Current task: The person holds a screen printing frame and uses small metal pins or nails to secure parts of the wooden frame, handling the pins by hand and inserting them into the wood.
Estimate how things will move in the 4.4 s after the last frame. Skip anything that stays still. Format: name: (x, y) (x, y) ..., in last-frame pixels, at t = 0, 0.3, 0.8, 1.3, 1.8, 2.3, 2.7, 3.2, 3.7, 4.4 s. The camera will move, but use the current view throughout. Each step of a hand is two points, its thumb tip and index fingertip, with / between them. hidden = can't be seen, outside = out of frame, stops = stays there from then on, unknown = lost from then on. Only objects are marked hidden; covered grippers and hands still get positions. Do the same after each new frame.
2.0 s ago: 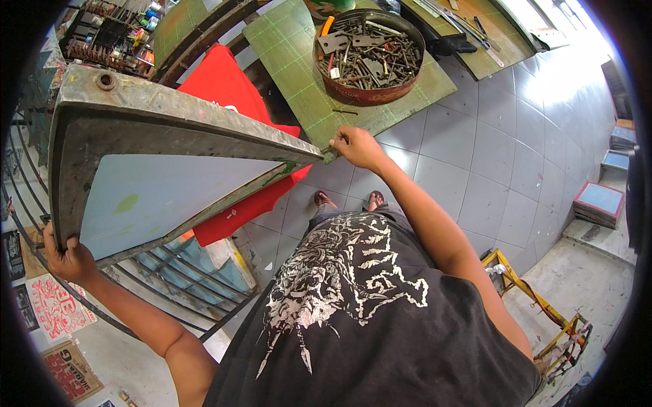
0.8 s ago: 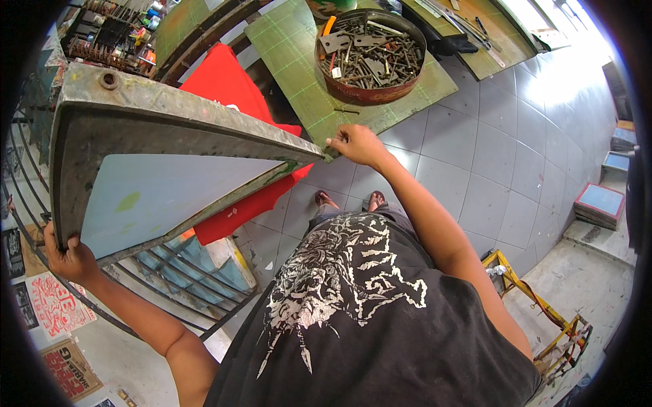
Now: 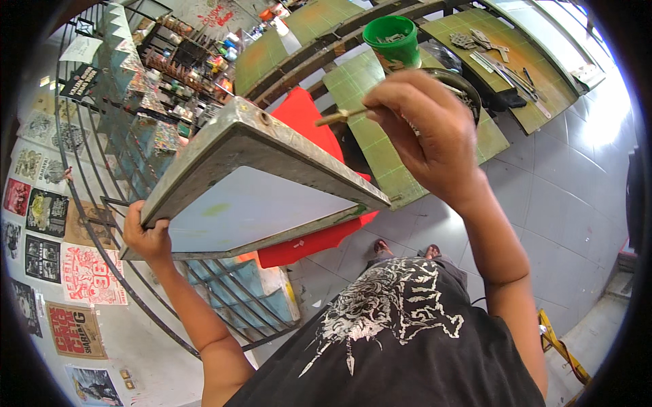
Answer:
screen printing frame with pale blue mesh: (250, 201) (248, 199) (246, 198) (246, 198) (246, 199) (245, 195) (235, 200) (214, 213) (229, 205) (211, 216)
long metal bolt with nut: (344, 116) (302, 100) (293, 97) (290, 100) (298, 95) (298, 91) (303, 84) (306, 82) stops
left hand: (169, 218)/(144, 204) (171, 216)/(147, 204) (171, 215)/(146, 202) (173, 215)/(146, 202) (173, 215)/(146, 203) (187, 204)/(152, 186) (212, 191)/(180, 155) (269, 115)/(262, 79) (266, 122)/(260, 86) (267, 119)/(258, 81)
right hand: (377, 115)/(378, 105) (346, 85)/(341, 75) (326, 79)/(326, 66) (312, 70)/(320, 71) (324, 85)/(311, 61) (324, 76)/(330, 71) (320, 64)/(338, 71) (326, 76)/(351, 77) (319, 80)/(328, 61) (329, 66)/(338, 63)

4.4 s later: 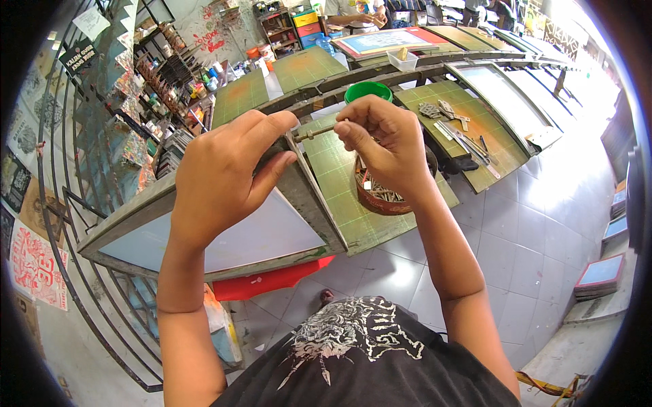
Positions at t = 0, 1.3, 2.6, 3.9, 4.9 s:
screen printing frame with pale blue mesh: (217, 226) (222, 202) (252, 133) (219, 220) (204, 239)
Y-shaped socket wrench: hidden hidden (307, 97) (405, 101) (383, 93)
left hand: (283, 155)/(285, 123) (279, 152)/(278, 121) (280, 133)/(261, 120) (285, 110)/(271, 96) (304, 134)/(299, 104)
right hand: (337, 125)/(341, 124) (338, 113)/(337, 127) (319, 101)/(317, 100) (412, 106)/(406, 99) (369, 101)/(369, 91)

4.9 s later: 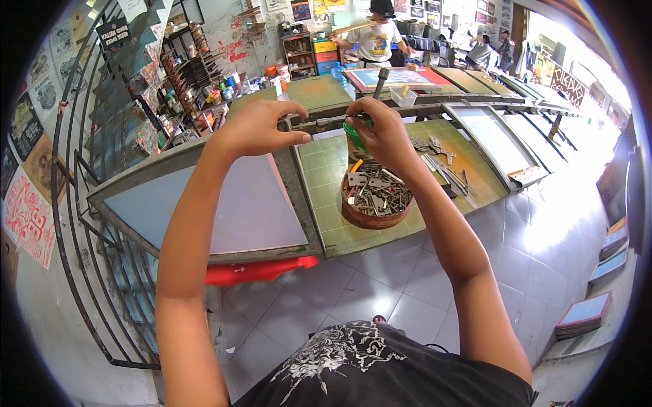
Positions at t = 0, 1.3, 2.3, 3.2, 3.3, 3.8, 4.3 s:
screen printing frame with pale blue mesh: (212, 201) (231, 199) (233, 199) (225, 200) (224, 201) (225, 202) (230, 199)
Y-shaped socket wrench: (362, 115) (371, 125) (374, 128) (372, 127) (372, 129) (369, 130) (368, 121)
left hand: (301, 137)/(301, 116) (319, 133)/(313, 124) stops
right hand: (351, 120)/(352, 113) (366, 135)/(359, 122) (374, 139)/(383, 113) (378, 110)/(370, 107) (383, 122)/(383, 93) (376, 131)/(375, 102) (363, 113)/(370, 146)

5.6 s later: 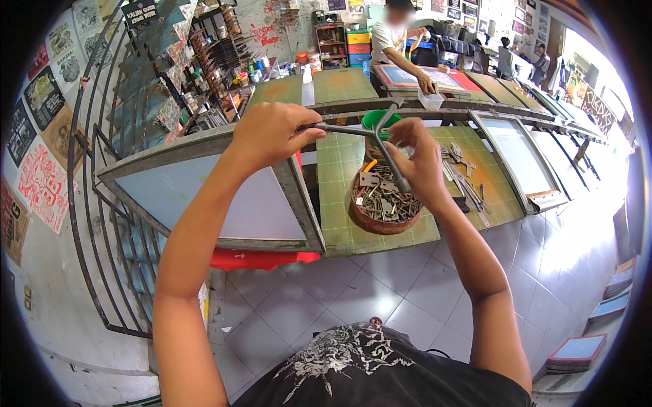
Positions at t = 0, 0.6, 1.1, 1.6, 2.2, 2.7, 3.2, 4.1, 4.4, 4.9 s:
right hand: (383, 144)/(384, 128) (369, 109)/(366, 141) (367, 136)/(377, 122) (384, 134)/(374, 146) (368, 104)/(366, 142) (376, 137)/(382, 121) (379, 138)/(375, 140) (382, 149)/(382, 134) (366, 137)/(372, 136) (388, 146)/(392, 132)

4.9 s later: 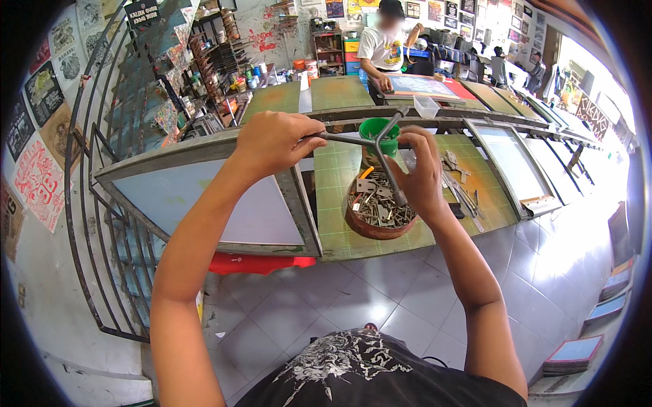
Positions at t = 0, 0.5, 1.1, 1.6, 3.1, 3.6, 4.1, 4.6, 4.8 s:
screen printing frame with pale blue mesh: (214, 197) (221, 198) (223, 196) (224, 196) stops
Y-shaped socket wrench: (375, 142) (371, 132) (372, 141) (373, 143) (369, 142) (369, 147) (368, 128) (370, 138) (367, 133)
right hand: (387, 151)/(391, 138) (366, 117)/(368, 148) (369, 138)/(375, 151) (374, 145)/(379, 131) (370, 145)/(380, 134) (375, 141)/(371, 163) (370, 111)/(372, 146) (364, 147)/(372, 137) (368, 114)/(367, 154)

